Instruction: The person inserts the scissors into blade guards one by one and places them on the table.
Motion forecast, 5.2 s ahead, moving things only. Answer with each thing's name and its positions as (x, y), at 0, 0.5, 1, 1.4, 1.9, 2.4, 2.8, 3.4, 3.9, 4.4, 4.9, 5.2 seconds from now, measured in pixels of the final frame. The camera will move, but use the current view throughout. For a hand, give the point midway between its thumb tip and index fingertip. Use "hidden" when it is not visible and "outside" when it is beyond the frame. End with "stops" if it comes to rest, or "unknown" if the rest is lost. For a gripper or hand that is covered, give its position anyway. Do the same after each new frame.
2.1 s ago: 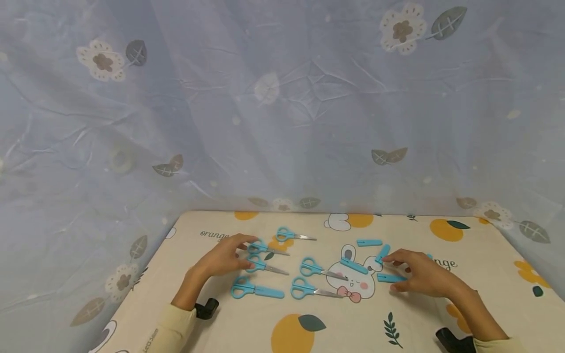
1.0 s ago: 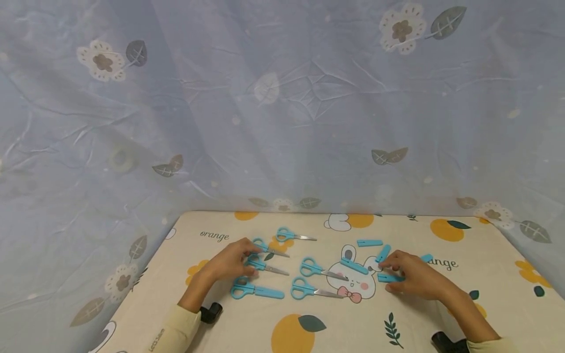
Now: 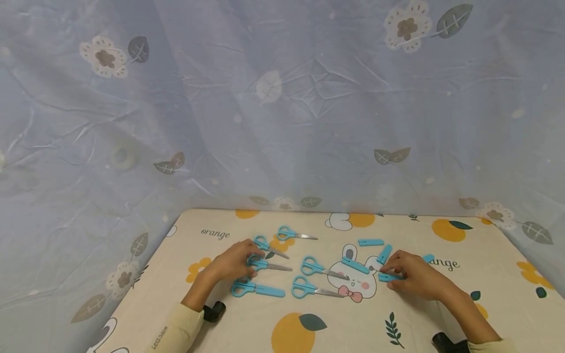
blue-handled scissors: (266, 265) (264, 266) (262, 265) (263, 261) (264, 259) (263, 255) (264, 253) (265, 252) (266, 252) (270, 254) (276, 253) (279, 253)
blue blade guard: (391, 277) (391, 278) (389, 276) (388, 273) (387, 272) (386, 271) (385, 269) (384, 271) (381, 271) (377, 269) (374, 268) (371, 268)
left hand: (260, 264) (256, 269) (255, 267) (258, 263) (262, 257) (261, 252) (260, 249) (258, 247) (260, 247) (264, 249) (270, 249) (273, 248)
right hand: (381, 278) (387, 278) (386, 277) (385, 276) (385, 275) (383, 273) (383, 269) (382, 269) (378, 269) (374, 267) (371, 267) (368, 266)

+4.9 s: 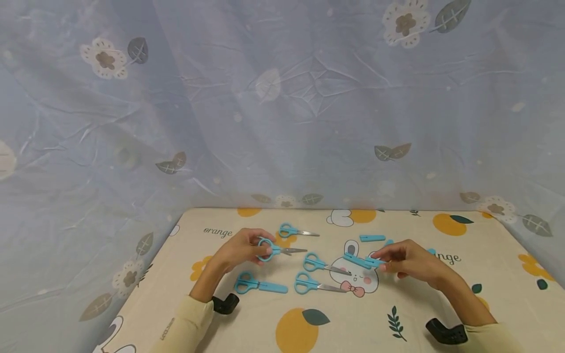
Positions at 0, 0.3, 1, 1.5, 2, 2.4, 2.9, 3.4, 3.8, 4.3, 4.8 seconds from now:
blue-handled scissors: (279, 250) (282, 250) (288, 251) (293, 250) (298, 251) (301, 251) (306, 251) (311, 250) (312, 249) (315, 249) (319, 251)
blue blade guard: (375, 263) (373, 263) (367, 262) (363, 262) (360, 261) (359, 261) (355, 259) (353, 258) stops
left hand: (273, 246) (276, 245) (283, 245) (288, 246) (292, 246) (296, 246) (300, 246) (304, 245) (304, 243) (309, 244) (312, 246)
right hand: (373, 262) (370, 261) (366, 261) (363, 260) (359, 259) (357, 259) (353, 257) stops

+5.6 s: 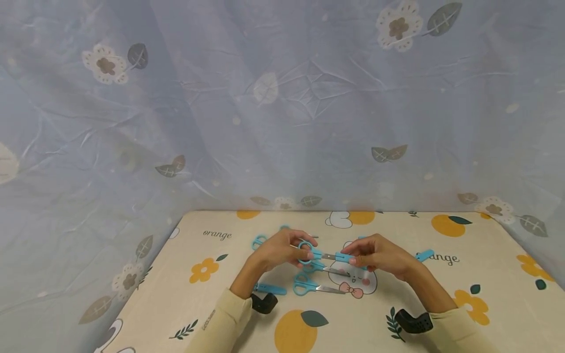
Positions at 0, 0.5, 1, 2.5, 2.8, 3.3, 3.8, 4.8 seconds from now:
left hand: (313, 250) (314, 250) (316, 252) (318, 253) (319, 254) (319, 255) (320, 255) (322, 258)

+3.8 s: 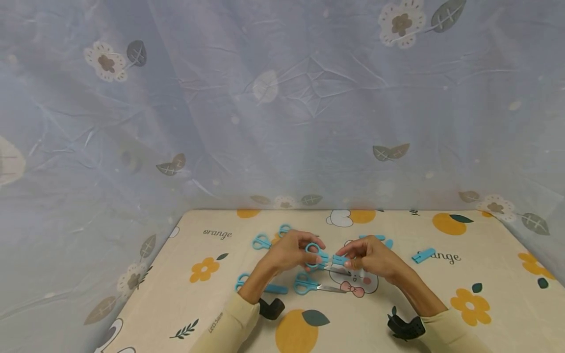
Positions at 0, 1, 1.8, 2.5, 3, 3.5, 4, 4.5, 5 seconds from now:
blue-handled scissors: (325, 257) (326, 259) (327, 260) (325, 259) (317, 260) (306, 260) (295, 261) (284, 262) (274, 262)
blue blade guard: (343, 261) (341, 263) (339, 265) (337, 263) (332, 266) (326, 266) (315, 267) (302, 268) (291, 267)
left hand: (321, 254) (324, 257) (325, 258) (321, 256) (315, 257) (301, 258) (290, 259) (280, 259) (271, 259)
right hand: (339, 259) (338, 261) (335, 262) (335, 262) (335, 263) (342, 268) (351, 270) (356, 271) (363, 272)

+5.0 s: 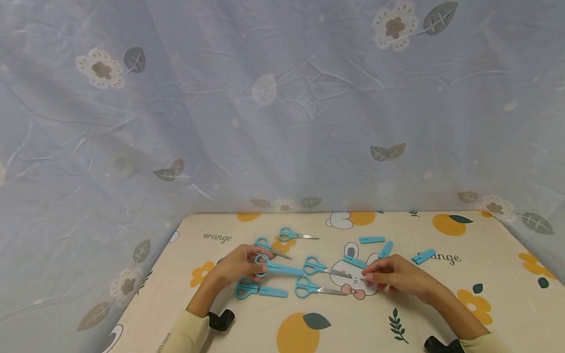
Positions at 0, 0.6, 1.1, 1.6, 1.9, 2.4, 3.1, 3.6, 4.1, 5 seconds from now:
blue blade guard: (290, 271) (283, 271) (279, 270) stops
left hand: (270, 263) (263, 262) (259, 262) (258, 260) (257, 260) (256, 258) (256, 247) (262, 241) (266, 240) (266, 245)

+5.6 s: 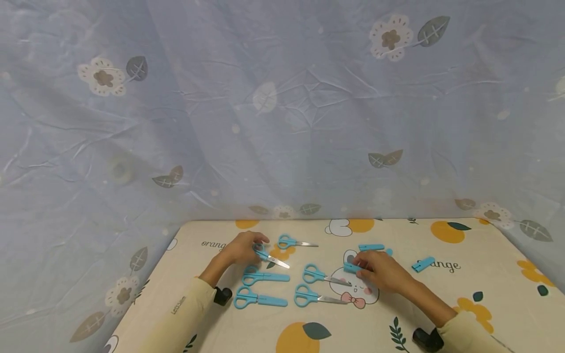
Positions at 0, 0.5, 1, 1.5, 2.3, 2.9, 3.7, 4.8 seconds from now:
blue-handled scissors: (267, 257) (267, 255) (269, 256) (269, 260) (275, 259) (282, 259) (291, 260) (302, 262)
blue blade guard: (355, 269) (357, 263) (361, 267) (367, 271) (373, 274) (373, 276) (367, 274) (353, 271)
left hand: (264, 252) (264, 252) (264, 249) (266, 252) (270, 252) (275, 254) (285, 257) (294, 257)
right hand: (352, 269) (357, 265) (360, 268) (365, 271) (372, 273) (371, 274) (366, 272) (351, 269)

